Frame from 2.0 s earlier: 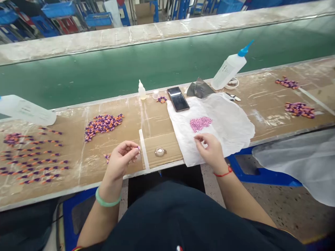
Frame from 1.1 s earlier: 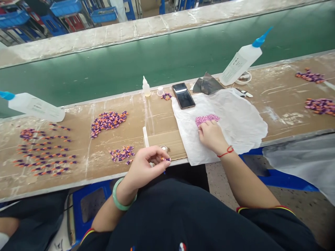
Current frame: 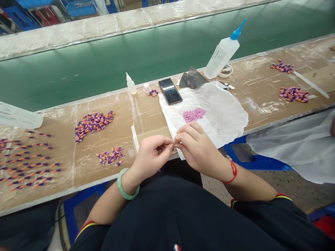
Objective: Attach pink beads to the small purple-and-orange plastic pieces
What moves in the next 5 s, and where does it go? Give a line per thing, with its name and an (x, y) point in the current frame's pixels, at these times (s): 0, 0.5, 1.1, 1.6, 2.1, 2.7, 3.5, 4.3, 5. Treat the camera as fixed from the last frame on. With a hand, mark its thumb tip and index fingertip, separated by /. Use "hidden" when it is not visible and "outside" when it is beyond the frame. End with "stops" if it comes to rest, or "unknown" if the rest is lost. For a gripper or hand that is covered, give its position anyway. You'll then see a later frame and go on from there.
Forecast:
purple-and-orange plastic piece: (171, 148) (169, 150) (168, 153) (146, 149) (134, 157) (134, 158) (135, 163) stops
tiny pink bead: (174, 144) (172, 147) (171, 149) hidden hidden (144, 153) (138, 161) (137, 160) (138, 162)
left hand: (172, 146)/(176, 150) (169, 152)/(167, 156) (166, 150)/(166, 157) (148, 147)/(148, 150) (137, 155)/(135, 156) (135, 160)/(133, 158) (137, 167)/(134, 164) (137, 166)/(135, 165) (134, 162)/(136, 166)
right hand: (178, 141)/(175, 149) (173, 149)/(178, 153) (174, 151)/(176, 156) (165, 146)/(167, 149) (151, 147)/(159, 147) (143, 155)/(149, 155) (143, 162)/(144, 167) (143, 163)/(143, 169) (154, 152)/(146, 155)

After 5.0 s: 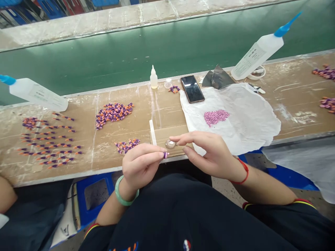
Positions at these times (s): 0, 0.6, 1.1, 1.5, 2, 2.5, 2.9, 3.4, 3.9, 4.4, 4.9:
purple-and-orange plastic piece: (165, 155) (100, 128) (96, 126) hidden hidden hidden hidden hidden hidden hidden hidden
purple-and-orange plastic piece: hidden hidden hidden hidden (138, 147) (142, 147) (145, 149) (179, 148) (183, 148) (188, 149) (184, 148)
left hand: (160, 154)/(167, 158) (103, 132)/(104, 132) (97, 129)/(97, 126) (115, 138)/(113, 138) (138, 147)/(135, 149) (142, 149)/(139, 150) (145, 150)/(143, 152) (179, 147)/(180, 152) (189, 146)/(190, 152) (189, 147)/(186, 152) (188, 147)/(184, 152)
right hand: (183, 147)/(176, 148) (207, 133)/(203, 134) (215, 132)/(210, 133) (220, 130)/(217, 130) (211, 129)/(211, 130) (210, 129)/(209, 130) (210, 128)/(210, 131) (209, 131)/(208, 135) (194, 143)/(195, 149) (193, 145)/(196, 150) (189, 146)/(192, 150)

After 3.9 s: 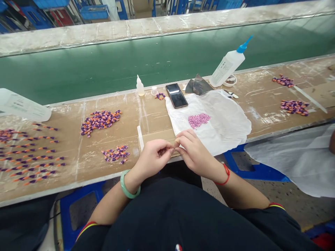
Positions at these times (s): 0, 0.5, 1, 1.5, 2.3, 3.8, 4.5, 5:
purple-and-orange plastic piece: (167, 152) (170, 152) (167, 152) (144, 153) (140, 156) (146, 164) (147, 165) (147, 170)
tiny pink bead: (175, 147) (173, 149) (170, 148) (164, 147) (155, 146) (148, 161) (148, 164) (149, 169)
left hand: (172, 149)/(174, 155) (171, 150)/(169, 156) (170, 150)/(168, 155) (147, 152)/(145, 153) (142, 158)/(141, 157) (147, 166)/(146, 165) (147, 168)/(147, 167) (147, 170)/(148, 172)
right hand: (177, 146)/(177, 152) (175, 148)/(178, 153) (172, 149)/(175, 153) (164, 149)/(168, 152) (155, 149)/(159, 151) (155, 163)/(155, 169) (154, 161)/(150, 167) (153, 165)/(152, 174)

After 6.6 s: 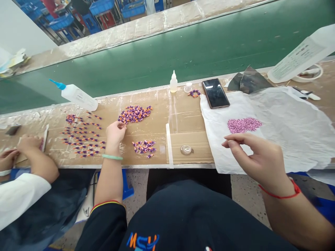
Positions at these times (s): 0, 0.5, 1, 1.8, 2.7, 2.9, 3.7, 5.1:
purple-and-orange plastic piece: hidden hidden (176, 161) hidden (196, 159) (194, 159) hidden hidden
tiny pink bead: hidden hidden hidden (220, 143) (199, 151) (197, 151) (198, 154) (189, 156)
left hand: (126, 128)/(125, 126) (150, 132)/(145, 132) (177, 159)/(175, 161) (207, 158)/(202, 157) (201, 155)/(198, 156) (203, 155)/(197, 155) (193, 155)/(192, 158) (188, 157)/(185, 159)
right hand: (231, 142)/(225, 143) (267, 137)/(259, 134) (237, 137)/(234, 140) (219, 143)/(221, 148) (201, 150)/(199, 155) (198, 152)/(198, 156) (200, 154)/(201, 159) (189, 155)/(192, 161)

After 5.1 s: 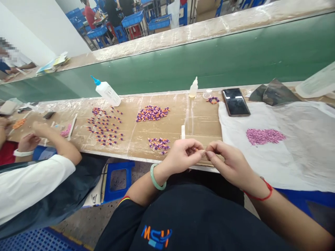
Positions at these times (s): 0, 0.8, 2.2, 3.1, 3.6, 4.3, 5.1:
purple-and-orange plastic piece: hidden (188, 152) (196, 155) (197, 157) (198, 155) (161, 139) (153, 117)
tiny pink bead: (206, 152) hidden (198, 154) (199, 156) (199, 154) hidden hidden
left hand: (204, 153)/(201, 155) (192, 152)/(186, 152) (198, 159)/(194, 155) (200, 161)/(194, 159) (201, 159)/(194, 158) (162, 136)/(160, 136) (151, 118)/(152, 116)
right hand: (206, 151)/(208, 158) (207, 150)/(208, 153) (203, 157)/(206, 162) (203, 159)/(204, 165) (202, 157)/(202, 162) (229, 139)/(227, 144) (246, 138)/(244, 141)

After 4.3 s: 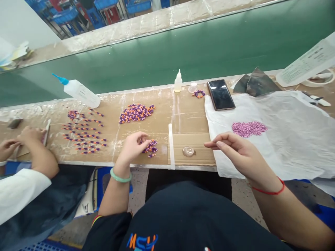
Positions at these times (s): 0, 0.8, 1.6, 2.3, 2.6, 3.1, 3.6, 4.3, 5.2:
purple-and-orange plastic piece: (149, 142) (138, 118) hidden hidden hidden hidden hidden hidden hidden
purple-and-orange plastic piece: hidden hidden (184, 150) (205, 157) (201, 158) (206, 157) (203, 159) hidden (201, 163)
tiny pink bead: hidden hidden hidden (227, 146) (217, 148) (210, 150) (214, 151) hidden (204, 160)
left hand: (148, 139)/(147, 138) (136, 119)/(137, 117) (186, 152)/(183, 152) (217, 161)/(219, 149) (220, 165)/(218, 152) (213, 154)/(210, 155) (206, 154)/(203, 160) (203, 164)/(198, 167) (198, 161)/(197, 166)
right hand: (216, 141)/(214, 145) (233, 137)/(231, 140) (239, 138)/(237, 141) (228, 146)/(230, 150) (219, 150)/(217, 149) (211, 150)/(210, 154) (213, 150)/(210, 153) (207, 163)/(210, 169) (207, 161)/(209, 168)

